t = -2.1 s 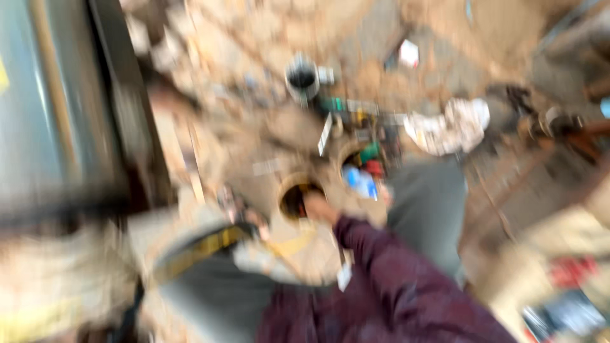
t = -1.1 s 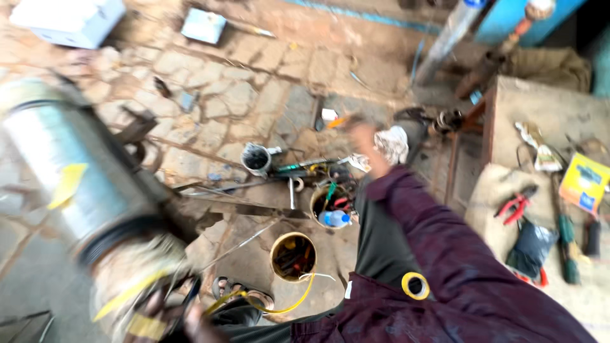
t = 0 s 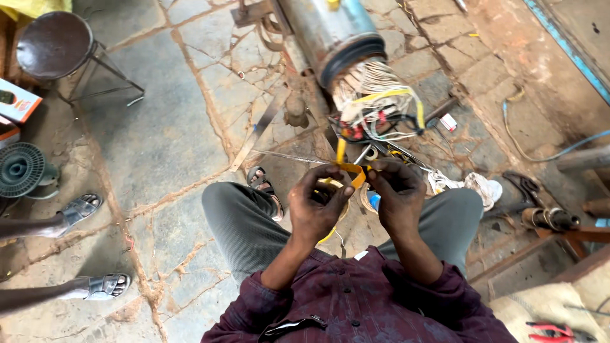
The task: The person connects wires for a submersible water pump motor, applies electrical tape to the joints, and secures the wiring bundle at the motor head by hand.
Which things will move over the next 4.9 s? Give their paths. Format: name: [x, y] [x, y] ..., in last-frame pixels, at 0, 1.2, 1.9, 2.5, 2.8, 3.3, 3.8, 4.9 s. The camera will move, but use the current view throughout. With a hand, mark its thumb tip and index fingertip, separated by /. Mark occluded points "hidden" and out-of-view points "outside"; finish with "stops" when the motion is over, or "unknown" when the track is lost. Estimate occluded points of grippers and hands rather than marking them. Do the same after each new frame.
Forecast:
orange tape backing strip: [354, 172] [378, 172] [363, 172] [350, 168] [355, 173] [358, 195] [375, 196] outside
black rubber tape strip: hidden [360, 175] [350, 176] [341, 176] [328, 178] [328, 182] [338, 188] hidden
left hand: [352, 188]/[340, 176] [351, 180]/[347, 178] [350, 179]/[342, 170] [338, 182]/[336, 178] [320, 180]/[321, 179] [318, 183]/[320, 178] [335, 189]/[332, 184] [337, 176]/[338, 169]
right hand: [372, 174]/[375, 166] [371, 177]/[374, 168] [358, 179]/[359, 168] [352, 180]/[358, 169] [361, 175]/[360, 166] [342, 184]/[344, 178] [345, 192]/[347, 181] [568, 341]/outside

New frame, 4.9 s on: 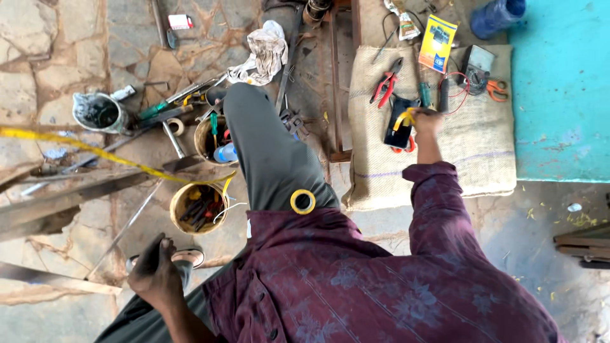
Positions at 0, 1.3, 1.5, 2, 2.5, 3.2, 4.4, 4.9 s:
orange tape backing strip: [404, 118] [401, 169] [401, 169] hidden hidden hidden hidden hidden
black rubber tape strip: hidden [109, 125] [1, 94] outside outside outside outside outside
left hand: [166, 241]/[161, 235] [42, 233]/[32, 229] outside outside outside outside outside outside
right hand: [407, 103]/[410, 100] [101, 119]/[101, 110] outside outside outside outside outside outside

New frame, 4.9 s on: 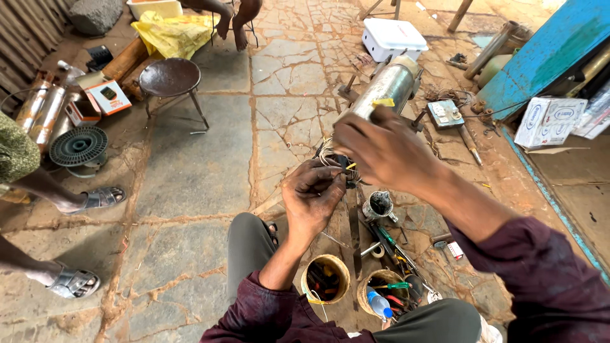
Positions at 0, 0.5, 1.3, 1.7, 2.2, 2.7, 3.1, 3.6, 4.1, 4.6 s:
steel submersible pump motor with wiring: [383, 95] [389, 89] [382, 98] [397, 89] [395, 96] [392, 98] [402, 88] [394, 95] [392, 95] [405, 82]
black rubber tape strip: [341, 162] [333, 162] [344, 174] [339, 159] [344, 161] [348, 168] [345, 157] [342, 161] [347, 166] [349, 149]
left hand: [340, 180]/[338, 172] [340, 181]/[332, 164] [339, 177]/[339, 172] [340, 170]/[332, 162] [340, 168]/[339, 156] [342, 174]/[343, 163] [343, 173]/[340, 160] [338, 163]/[336, 156] [342, 170]/[346, 163] [346, 168]/[345, 159]
right hand: [348, 153]/[345, 147] [336, 156]/[327, 145] [365, 180]/[351, 175] [339, 145]/[338, 139] [357, 161]/[332, 141] [367, 172]/[355, 169] [342, 146]/[340, 139] [356, 156]/[328, 137] [372, 174]/[346, 166] [352, 133]/[354, 130]

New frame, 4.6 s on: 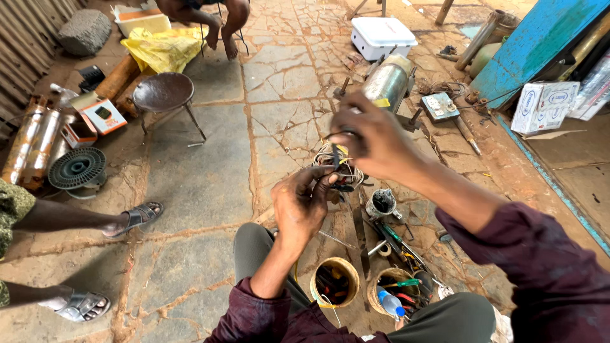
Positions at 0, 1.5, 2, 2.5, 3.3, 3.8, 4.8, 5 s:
steel submersible pump motor with wiring: [384, 88] [391, 92] [377, 102] [389, 95] [386, 99] [390, 100] [389, 97] [386, 104]
black rubber tape strip: [335, 157] [326, 161] [327, 167] [325, 161] [340, 163] [323, 159] [323, 161] [327, 166]
left hand: [334, 176]/[333, 168] [330, 173]/[326, 163] [329, 171]/[331, 169] [328, 173]/[325, 161] [328, 173]/[329, 168] [320, 167]/[320, 165] [321, 169]/[321, 166] [328, 173]/[334, 171]
right hand: [337, 141]/[339, 139] [332, 153]/[325, 150] [344, 168]/[330, 164] [316, 153]/[316, 145] [345, 151]/[346, 151] [332, 163]/[316, 149] [329, 164]/[321, 150] [341, 176]/[336, 163]

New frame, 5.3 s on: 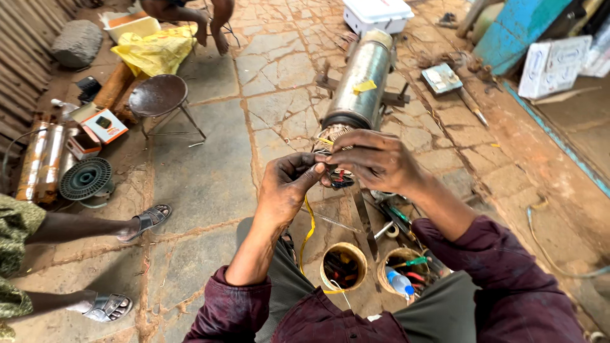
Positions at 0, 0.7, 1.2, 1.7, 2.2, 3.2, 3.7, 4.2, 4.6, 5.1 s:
steel submersible pump motor with wiring: [362, 82] [376, 80] [400, 86] [424, 110] [409, 99] [390, 88] stops
yellow electrical tape roll: hidden hidden outside outside outside [446, 236] [440, 227] [421, 227] [403, 249] [379, 254]
left hand: [323, 167]/[329, 161] [335, 167]/[338, 162] [380, 204]/[354, 180] [390, 205]/[362, 204] [369, 197]/[356, 185] [388, 208]/[383, 195] [426, 257]/[424, 240] [412, 253]/[412, 239] [401, 270]/[400, 258] [381, 277]/[379, 263]
right hand: [342, 168]/[331, 160] [432, 91]/[418, 96] [442, 158]/[435, 148] [520, 271]/[521, 263] [465, 294]/[470, 282] [431, 265]/[452, 236] [430, 258]/[446, 233] [426, 248]/[431, 239] [405, 265]/[414, 257] [394, 268]/[395, 259]

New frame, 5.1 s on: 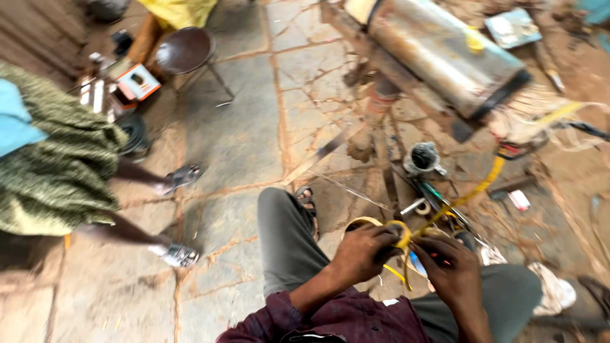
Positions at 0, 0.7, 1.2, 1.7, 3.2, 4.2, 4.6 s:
yellow electrical tape roll: [397, 234] [392, 234] [398, 248] [388, 272] [399, 277] [426, 314] [443, 337]
piece of yellow tape: hidden hidden [418, 266] [418, 275] hidden [419, 260] [435, 247]
left hand: [399, 254]/[398, 240] [388, 251]/[389, 239] [390, 261]/[393, 252] [400, 285]/[401, 277] [387, 245]/[374, 243] [410, 285]/[405, 274] [423, 267]/[419, 263]
right hand: [414, 247]/[417, 237] [410, 261]/[413, 260] [434, 275]/[437, 271] [436, 275]/[443, 267] [407, 256]/[404, 262] [435, 262]/[432, 259] [455, 239]/[456, 238]

